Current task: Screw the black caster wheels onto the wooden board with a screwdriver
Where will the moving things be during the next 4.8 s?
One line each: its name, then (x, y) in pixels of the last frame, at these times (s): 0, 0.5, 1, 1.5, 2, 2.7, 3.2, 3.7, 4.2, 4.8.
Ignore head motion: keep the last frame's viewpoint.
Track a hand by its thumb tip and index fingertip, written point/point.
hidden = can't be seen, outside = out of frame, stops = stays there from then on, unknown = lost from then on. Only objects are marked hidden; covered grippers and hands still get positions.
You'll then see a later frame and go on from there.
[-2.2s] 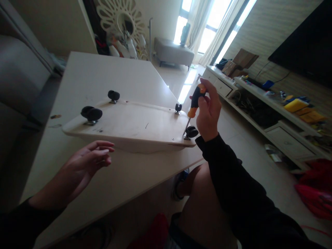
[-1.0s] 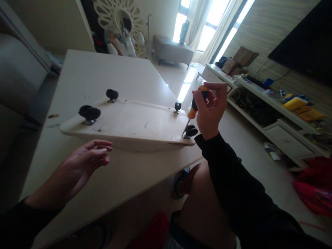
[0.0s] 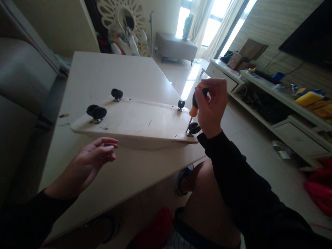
right hand: (198, 90)/(202, 85) (201, 89)/(200, 85) (197, 89)/(194, 84) (199, 89)/(202, 84) (192, 90)/(198, 84) (191, 93)/(190, 85) (190, 92)/(190, 85) (190, 95)/(191, 85) (191, 95)/(193, 84) (192, 95)/(194, 82)

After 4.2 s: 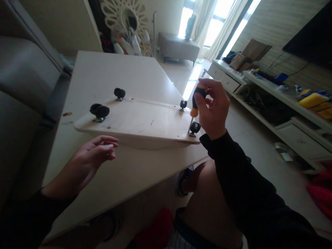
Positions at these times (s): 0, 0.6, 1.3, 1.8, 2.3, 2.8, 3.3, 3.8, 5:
right hand: (196, 94)/(197, 83) (197, 94)/(198, 82) (193, 93)/(195, 82) (193, 92)/(197, 81) (193, 90)/(196, 82) (192, 90)/(196, 82) (193, 89)/(201, 83) (198, 87)/(199, 82) (192, 92)/(196, 81)

